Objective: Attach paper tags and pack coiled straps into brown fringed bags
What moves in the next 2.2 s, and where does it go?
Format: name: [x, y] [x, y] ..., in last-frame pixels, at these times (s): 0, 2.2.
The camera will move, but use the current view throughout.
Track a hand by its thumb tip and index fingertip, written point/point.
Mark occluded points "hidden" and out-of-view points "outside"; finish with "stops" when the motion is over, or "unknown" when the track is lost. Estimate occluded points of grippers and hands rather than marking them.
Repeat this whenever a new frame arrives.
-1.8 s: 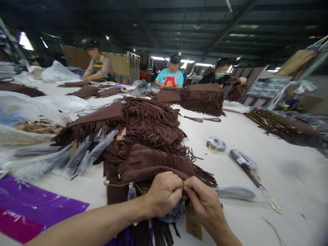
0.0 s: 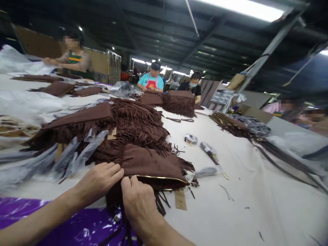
brown fringed bag: [151, 167] [140, 174]
left hand: [118, 173]/[122, 177] [174, 198]/[170, 197]
right hand: [129, 188]/[125, 186] [180, 164]/[174, 168]

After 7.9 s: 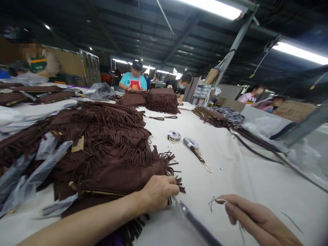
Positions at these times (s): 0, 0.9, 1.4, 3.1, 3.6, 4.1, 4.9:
brown fringed bag: [120, 178] [125, 180] [121, 181] [118, 182] [114, 183] [110, 184] [119, 179]
brown paper tag with string: hidden [173, 239] [174, 241] [174, 228] hidden hidden [170, 199]
left hand: [169, 195]/[173, 199] [166, 208]/[166, 208] [154, 210]/[153, 215] [149, 182]/[153, 184] unknown
right hand: [228, 209]/[218, 208] [175, 200]/[175, 211] [170, 210]/[177, 221] [164, 191]/[162, 195] unknown

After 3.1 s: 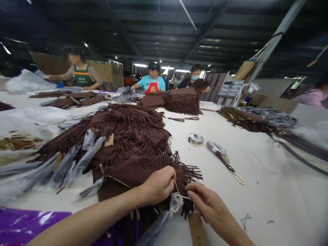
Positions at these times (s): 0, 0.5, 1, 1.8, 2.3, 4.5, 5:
brown fringed bag: [141, 174] [138, 174] [134, 175] [143, 171] [143, 171] [146, 174] hidden
brown paper tag with string: [197, 229] hidden hidden [192, 199] [191, 178] hidden hidden

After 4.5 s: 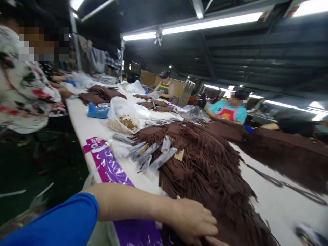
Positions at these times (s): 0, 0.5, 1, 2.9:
brown fringed bag: [225, 229] hidden hidden outside
left hand: [203, 240]/[200, 240] [118, 149]/[133, 144] [116, 151]/[123, 149] outside

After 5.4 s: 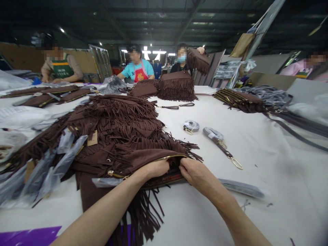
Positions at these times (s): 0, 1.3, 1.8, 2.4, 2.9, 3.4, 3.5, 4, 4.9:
brown fringed bag: [154, 163] [159, 166] [166, 165] [165, 167] [148, 174] [146, 173] [147, 174] [155, 169] [154, 174]
coiled strap in plastic wrap: [213, 134] [218, 131] [193, 133] [172, 134] [172, 139] [168, 135] [169, 136] [171, 136] [157, 144]
brown wrist strap with gold clasp: [225, 151] [226, 149] [211, 147] [195, 142] [170, 133] [157, 125] [162, 124] [234, 141] [234, 141]
thin plastic loop fastener: hidden hidden hidden hidden [177, 155] [166, 164] [166, 165] [164, 167] [169, 160]
left hand: [169, 161]/[175, 164] [208, 137]/[214, 139] [198, 140]/[205, 140] [193, 142]/[195, 141] [164, 136]/[163, 142] [161, 121]/[162, 124] [174, 112]/[177, 114] [166, 134]/[170, 135] [157, 157]/[164, 149]
right hand: [182, 166]/[182, 171] [172, 172]/[169, 174] [168, 175]/[164, 175] [172, 179]/[172, 184] [177, 162]/[175, 166] [168, 170]/[170, 177] [167, 171]/[169, 177] [165, 173]/[169, 180] [169, 166]/[172, 175]

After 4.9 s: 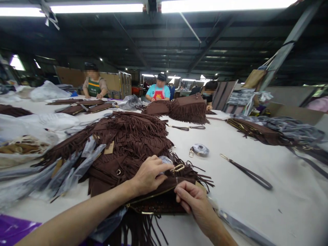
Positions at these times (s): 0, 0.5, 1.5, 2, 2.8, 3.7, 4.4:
brown fringed bag: [161, 191] [162, 197] [163, 197] [165, 202] stops
coiled strap in plastic wrap: [166, 163] [167, 167] [167, 176] [174, 180] [163, 181] [160, 180] [160, 181]
thin plastic loop fastener: [177, 181] [178, 187] [192, 177] [200, 172] [199, 188] [193, 189] [187, 190]
left hand: [165, 176]/[173, 169] [169, 182]/[177, 179] [168, 177]/[169, 179] [179, 167]/[182, 171] [193, 194]/[197, 200] [188, 186]/[192, 187] [182, 191]/[187, 184]
right hand: [176, 187]/[178, 198] [176, 186]/[180, 199] [180, 186]/[178, 187] [200, 177]/[202, 176] [226, 174]/[207, 177] [197, 182]/[197, 181] [188, 187]/[188, 191]

